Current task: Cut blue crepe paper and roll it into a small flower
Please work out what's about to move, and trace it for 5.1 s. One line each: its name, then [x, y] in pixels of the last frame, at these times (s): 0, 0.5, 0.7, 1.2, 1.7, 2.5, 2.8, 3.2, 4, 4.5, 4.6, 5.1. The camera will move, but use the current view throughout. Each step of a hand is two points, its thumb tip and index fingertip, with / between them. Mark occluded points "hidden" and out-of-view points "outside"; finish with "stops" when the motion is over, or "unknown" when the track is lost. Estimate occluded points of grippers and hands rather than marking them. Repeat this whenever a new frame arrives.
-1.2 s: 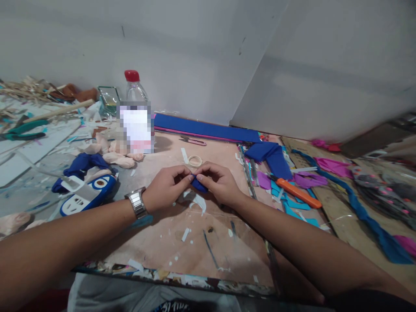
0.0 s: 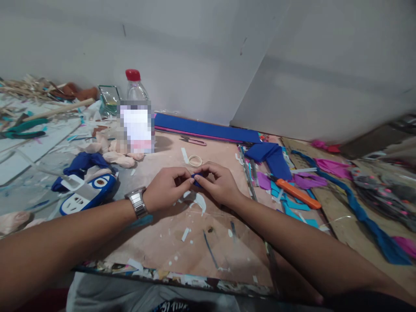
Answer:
small rolled blue crepe paper flower: [197, 182] [196, 183] [197, 184] [195, 184] [194, 185] [204, 180] [206, 176] [207, 177] [207, 178] [206, 174] stops
right hand: [196, 176]/[195, 174] [193, 177]/[196, 179] [194, 178]/[196, 179] [195, 179]/[195, 182] [193, 181]/[193, 182] [195, 182]/[195, 179] [197, 181]/[199, 163] [198, 181]/[199, 167] [196, 181]/[199, 171] [198, 181]/[200, 167] stops

